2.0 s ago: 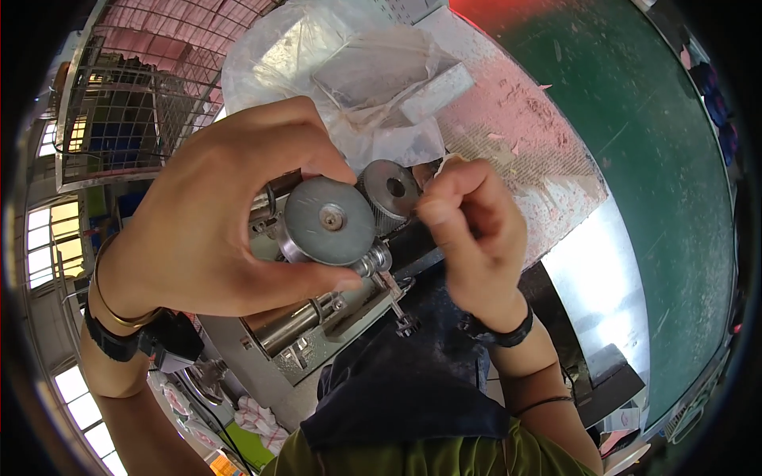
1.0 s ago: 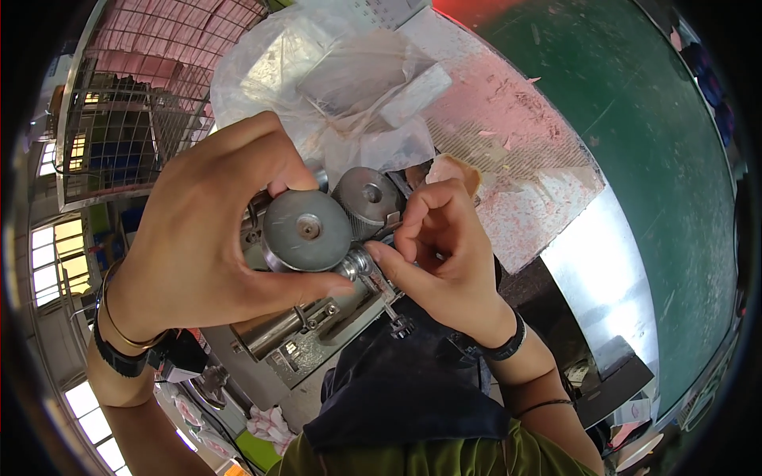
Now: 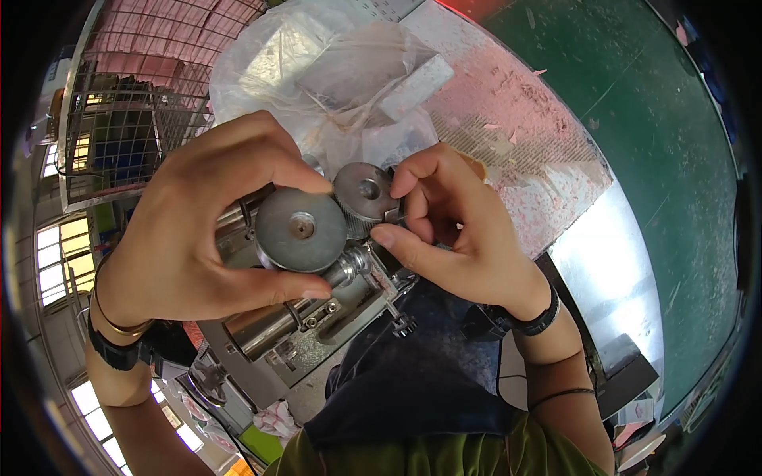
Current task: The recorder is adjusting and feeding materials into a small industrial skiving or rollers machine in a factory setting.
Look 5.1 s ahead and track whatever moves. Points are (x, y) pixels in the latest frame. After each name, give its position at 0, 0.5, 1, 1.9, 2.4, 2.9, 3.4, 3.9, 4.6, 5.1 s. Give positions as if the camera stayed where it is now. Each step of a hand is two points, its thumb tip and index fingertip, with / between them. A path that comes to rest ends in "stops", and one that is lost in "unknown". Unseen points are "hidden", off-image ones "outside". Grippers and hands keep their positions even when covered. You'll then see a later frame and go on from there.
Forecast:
left hand: (309, 309)/(315, 188) (306, 297)/(310, 182) (313, 307)/(292, 190) (299, 286)/(293, 189) (301, 284)/(290, 188) (306, 285)/(288, 190) (304, 284)/(293, 189) (311, 284)/(297, 191) (319, 281)/(299, 192) (319, 275)/(299, 191)
right hand: (385, 243)/(399, 193) (382, 252)/(393, 193) (368, 247)/(381, 169) (374, 243)/(389, 186) (383, 240)/(390, 193) (367, 235)/(378, 184) (373, 244)/(379, 190) (366, 238)/(373, 178) (382, 250)/(390, 205) (362, 241)/(374, 192)

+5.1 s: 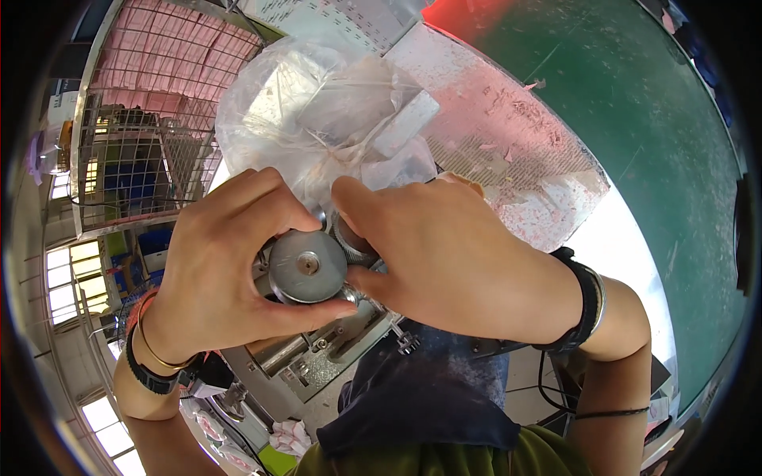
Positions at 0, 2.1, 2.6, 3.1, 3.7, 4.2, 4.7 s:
right hand: (361, 272)/(369, 229) (538, 251)/(525, 256) (518, 257)/(502, 270) (463, 241)/(459, 265) (458, 190)/(443, 196) (455, 163)/(441, 160) (391, 179)/(372, 166)

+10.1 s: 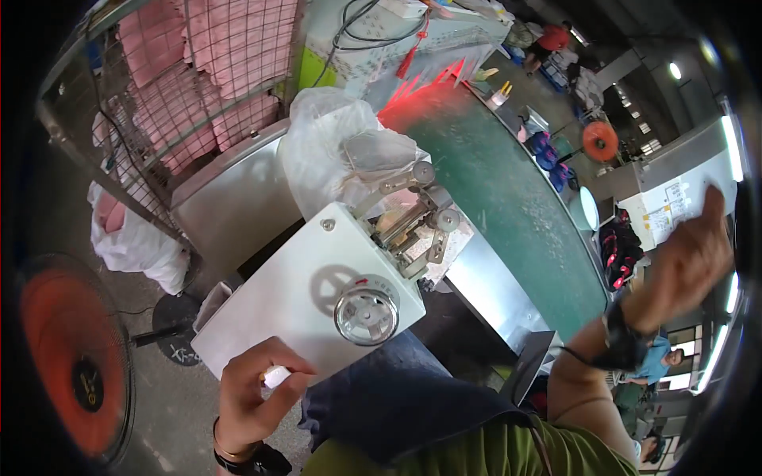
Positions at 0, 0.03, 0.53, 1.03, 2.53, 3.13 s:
left hand: (301, 374)/(306, 371) (306, 362)/(310, 359) (395, 217)/(400, 205) (385, 214)/(387, 188) (382, 213)/(375, 197) (341, 201)/(337, 200)
right hand: (718, 218)/(712, 180) (731, 248)/(732, 211) (457, 357)/(460, 353) outside unknown

